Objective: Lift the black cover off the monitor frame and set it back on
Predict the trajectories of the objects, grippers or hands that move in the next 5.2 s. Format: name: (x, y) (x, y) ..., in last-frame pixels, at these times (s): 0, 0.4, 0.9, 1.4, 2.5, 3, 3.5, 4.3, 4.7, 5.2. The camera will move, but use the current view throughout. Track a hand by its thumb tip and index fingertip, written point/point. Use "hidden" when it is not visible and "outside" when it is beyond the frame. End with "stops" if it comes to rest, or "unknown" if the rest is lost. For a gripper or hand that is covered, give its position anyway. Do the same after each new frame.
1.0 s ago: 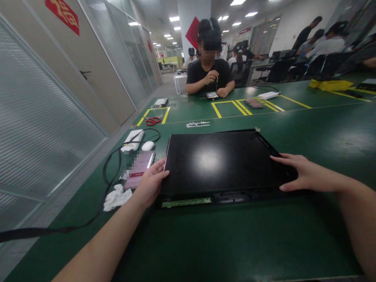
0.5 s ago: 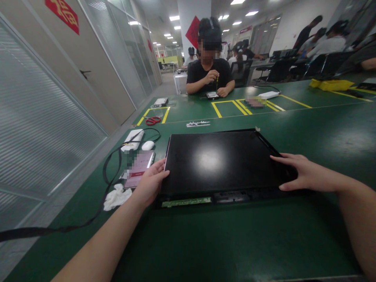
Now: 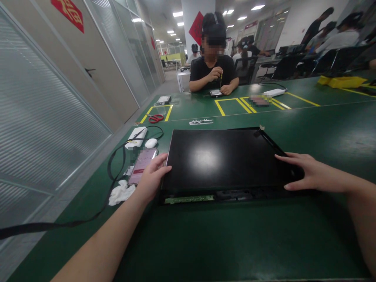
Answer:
left hand: (172, 167)/(172, 155) (172, 172)/(173, 160) (175, 170)/(173, 162) (175, 172)/(173, 163) (174, 172)/(174, 164) (173, 171)/(173, 163) (172, 171)/(174, 163) (185, 189)/(184, 166) (185, 217)/(189, 170) (187, 211)/(190, 172)
right hand: (284, 184)/(276, 156) (284, 184)/(276, 156) (283, 183)/(275, 156) (282, 182)/(274, 156) (281, 180)/(279, 156) (281, 180)/(278, 156) (281, 180)/(279, 156) (282, 180)/(280, 156) (280, 167)/(279, 159) (284, 162)/(281, 162)

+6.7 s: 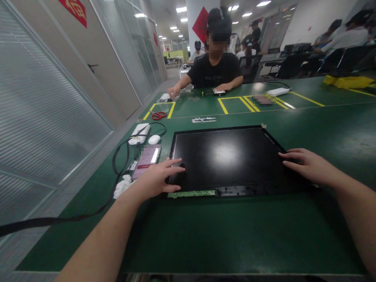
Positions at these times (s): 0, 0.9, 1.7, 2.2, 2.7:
left hand: (178, 188)/(185, 172) (169, 168)/(171, 150) (173, 161)/(162, 153) (181, 160)/(178, 151) (172, 156)/(179, 147)

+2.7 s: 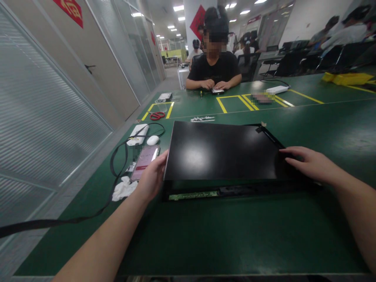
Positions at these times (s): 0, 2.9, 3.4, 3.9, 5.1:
flat black monitor cover panel: (223, 151) hidden (326, 134) (323, 134) (300, 127)
left hand: (170, 157)/(177, 147) (152, 148)/(177, 149) (173, 168)/(189, 157) (198, 203)/(209, 188) (186, 170)/(183, 156)

